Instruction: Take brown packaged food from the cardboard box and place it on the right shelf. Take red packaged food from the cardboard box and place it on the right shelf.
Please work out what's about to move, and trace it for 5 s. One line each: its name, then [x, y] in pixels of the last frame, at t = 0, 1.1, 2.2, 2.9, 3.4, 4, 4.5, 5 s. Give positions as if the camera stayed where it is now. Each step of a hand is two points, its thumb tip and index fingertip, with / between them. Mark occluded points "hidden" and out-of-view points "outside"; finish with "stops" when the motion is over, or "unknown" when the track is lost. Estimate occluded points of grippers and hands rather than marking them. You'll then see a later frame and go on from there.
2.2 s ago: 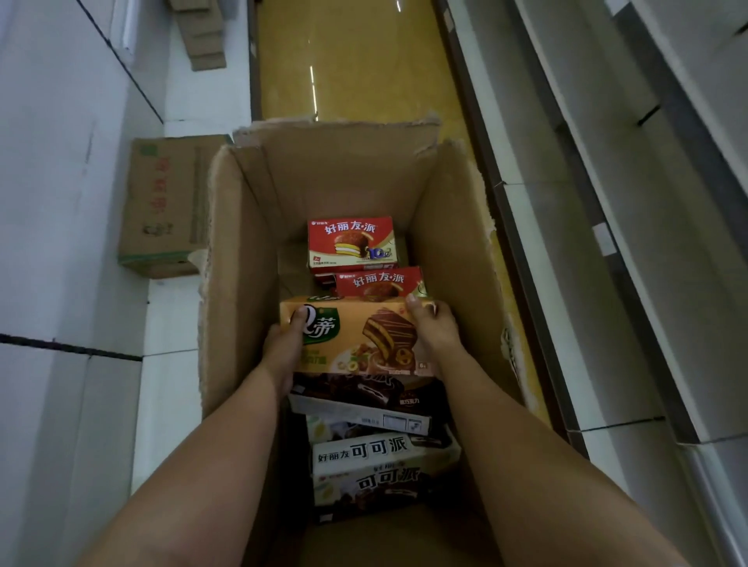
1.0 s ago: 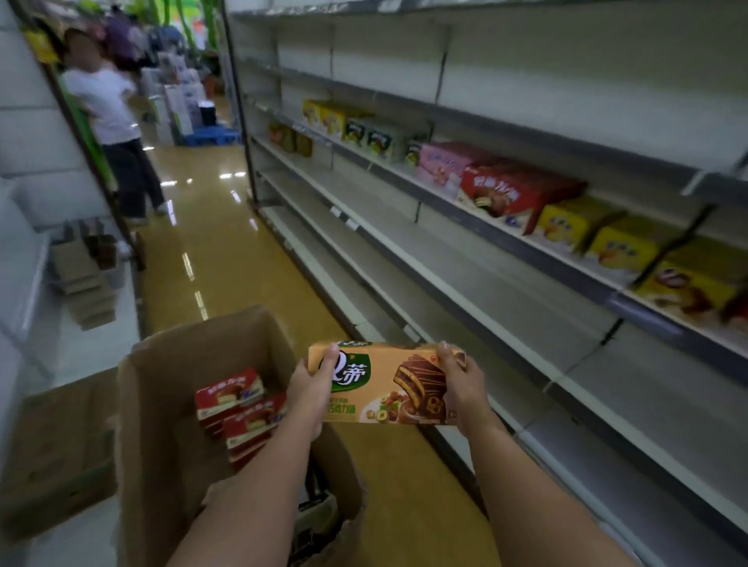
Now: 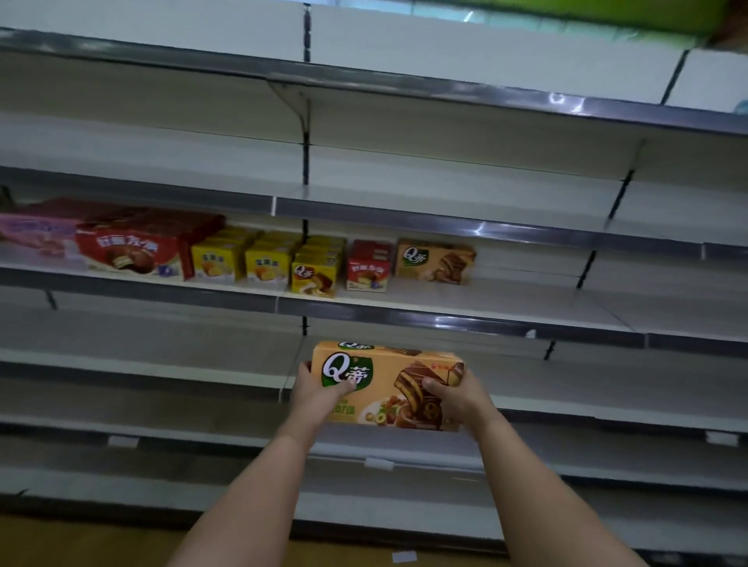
orange-brown Q cake box: [387, 387] [444, 291] [430, 273] [432, 273] [427, 269] [427, 269] hidden hidden
left hand: [356, 382]/[325, 366] [422, 277]/[400, 274] [425, 276]/[406, 270] [412, 280]/[406, 277] [388, 319]/[375, 321] [255, 545]/[226, 562] outside outside
right hand: [418, 382]/[431, 376] [481, 279]/[497, 281] [458, 268]/[466, 274] [459, 272]/[458, 279] [424, 291]/[423, 289] [335, 448]/[328, 428] outside outside

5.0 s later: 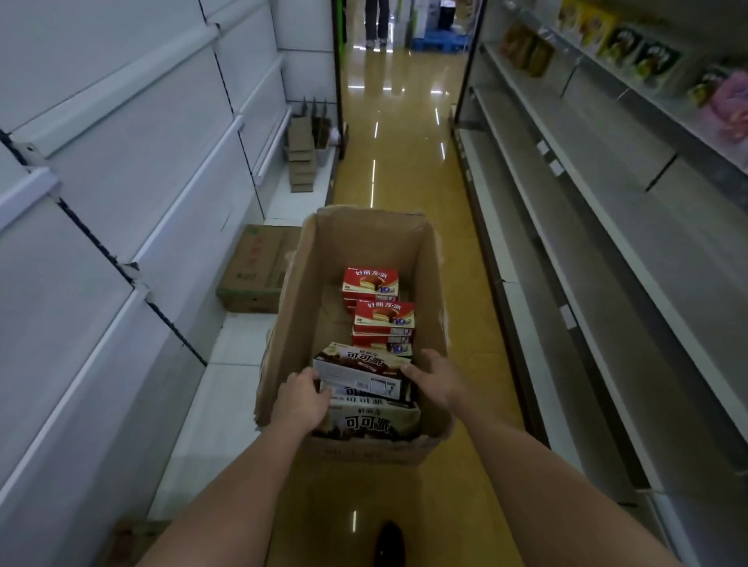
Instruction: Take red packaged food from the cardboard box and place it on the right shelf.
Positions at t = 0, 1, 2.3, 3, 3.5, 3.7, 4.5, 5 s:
pair of red Choco Pie boxes: [383, 318] [383, 318] [371, 309] [412, 284] [478, 271] [512, 292] outside hidden
left hand: [327, 383]/[318, 372] [349, 340]/[341, 338] [355, 313]/[350, 320] [372, 262]/[384, 285] [420, 225]/[422, 259] [459, 240]/[467, 272] outside unknown
right hand: [400, 360]/[423, 347] [380, 331]/[395, 319] [384, 299]/[408, 299] [441, 271]/[440, 289] [539, 269]/[508, 282] [581, 296]/[545, 306] outside unknown

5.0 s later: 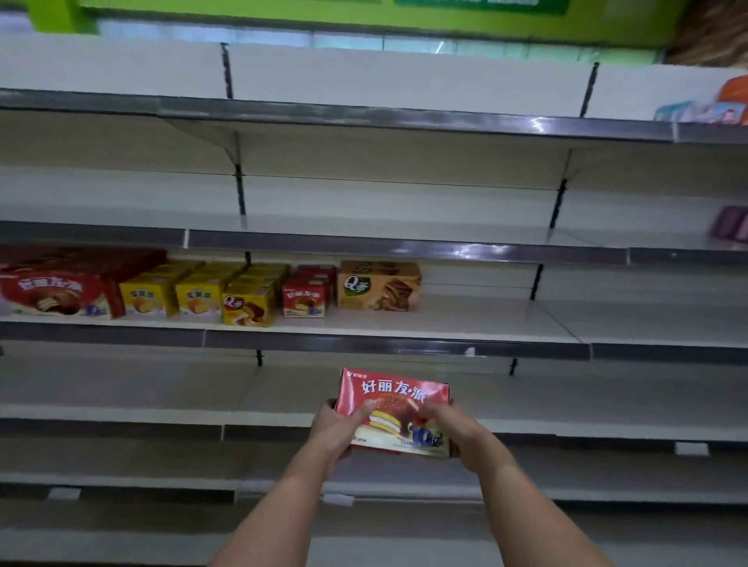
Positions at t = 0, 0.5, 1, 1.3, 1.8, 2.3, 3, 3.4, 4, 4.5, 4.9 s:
pair of red Choco Pie boxes: [394, 413] [479, 363] [475, 314] [466, 309] [461, 297] [450, 285] [451, 289] [452, 286] [452, 286] [452, 286] hidden
left hand: [378, 402]/[359, 408] [464, 358]/[444, 352] [457, 329]/[441, 312] [447, 317]/[429, 307] [445, 301]/[436, 294] [443, 296]/[425, 284] [439, 301]/[430, 294] [429, 305]/[420, 302] [394, 381]/[378, 381] outside outside
right hand: [417, 413]/[416, 420] [499, 376]/[500, 357] [488, 322]/[502, 310] [480, 313]/[493, 304] [473, 300]/[481, 295] [463, 292]/[468, 287] [469, 291]/[483, 291] [471, 296]/[476, 305] [434, 343]/[431, 342] [333, 467]/[324, 452] outside

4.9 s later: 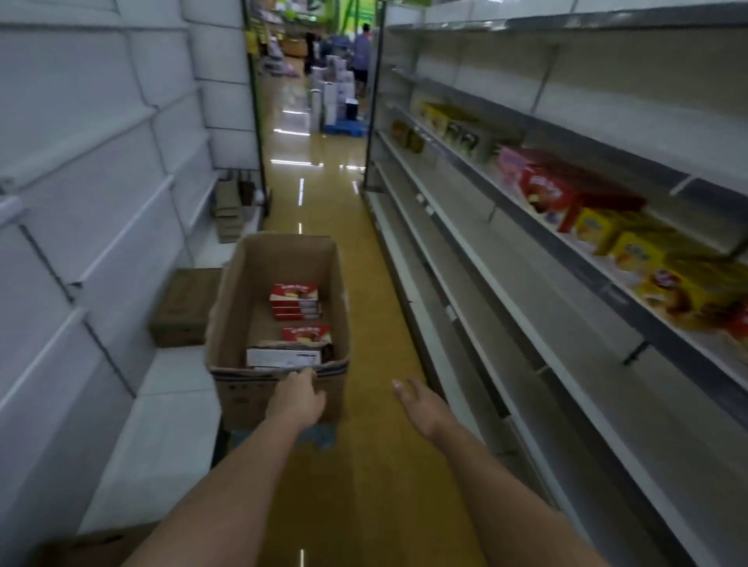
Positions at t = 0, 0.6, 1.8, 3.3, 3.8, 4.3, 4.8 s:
red Choco Pie box: [305, 336] [305, 336] [303, 326] [289, 337] [287, 339] [292, 325] [314, 279]
red Choco Pie box: [294, 293] [294, 293] [294, 293] [292, 298] [283, 302] [277, 290] [278, 259]
left hand: [323, 387]/[315, 371] [254, 351]/[249, 344] [290, 323]/[286, 323] [282, 311]/[273, 318] [278, 316]/[266, 320] [274, 306]/[268, 303] [275, 276]/[269, 273]
right hand: [392, 377]/[408, 376] [313, 313]/[328, 316] [308, 308]/[316, 315] [292, 328]/[296, 330] [288, 327]/[294, 333] [294, 319]/[298, 320] [318, 268]/[327, 266]

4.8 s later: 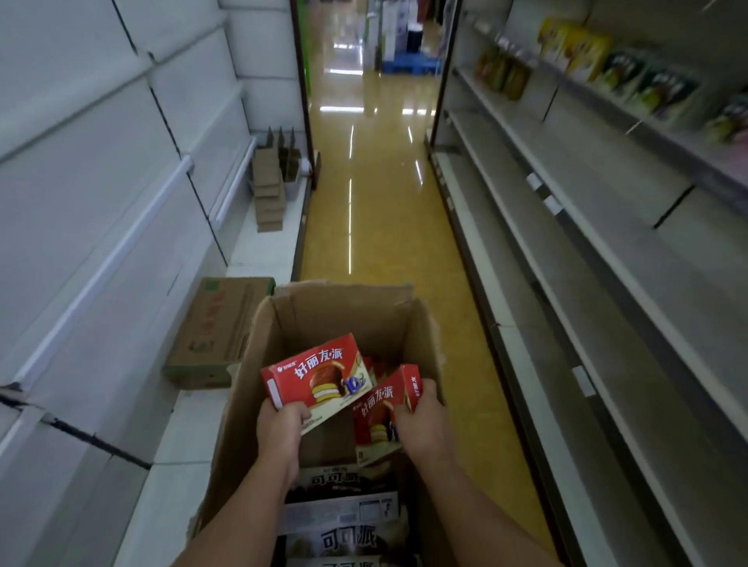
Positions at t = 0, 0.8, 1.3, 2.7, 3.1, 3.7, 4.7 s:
red Choco Pie box: [386, 414] outside hidden hidden hidden hidden hidden
red Choco Pie box: [318, 381] [551, 456] hidden hidden hidden hidden hidden
left hand: [313, 417]/[304, 398] [525, 457]/[543, 464] outside unknown
right hand: [395, 398]/[411, 387] outside/[703, 535] unknown

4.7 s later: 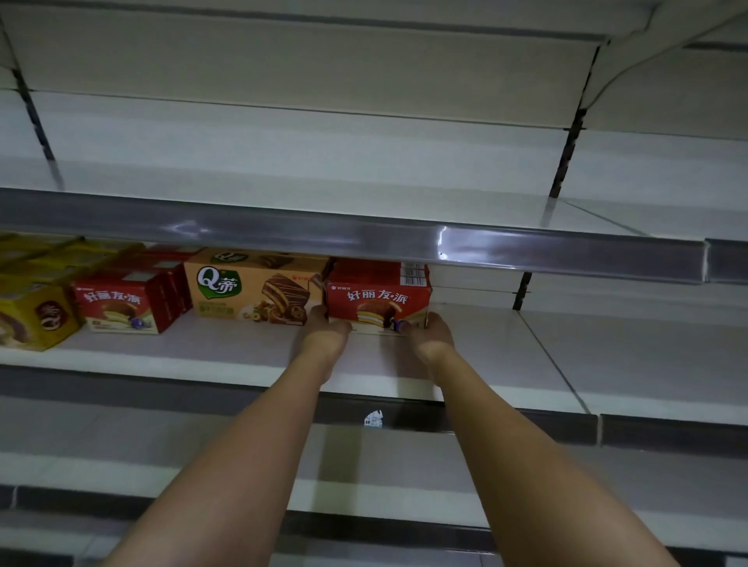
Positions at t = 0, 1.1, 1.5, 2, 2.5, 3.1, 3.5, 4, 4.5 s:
red Choco Pie box: [378, 302] [361, 325] hidden hidden hidden hidden hidden hidden hidden
red Choco Pie box: [378, 271] [355, 293] hidden hidden hidden hidden hidden hidden hidden
left hand: [344, 325]/[340, 316] outside unknown
right hand: [403, 322]/[405, 321] outside unknown

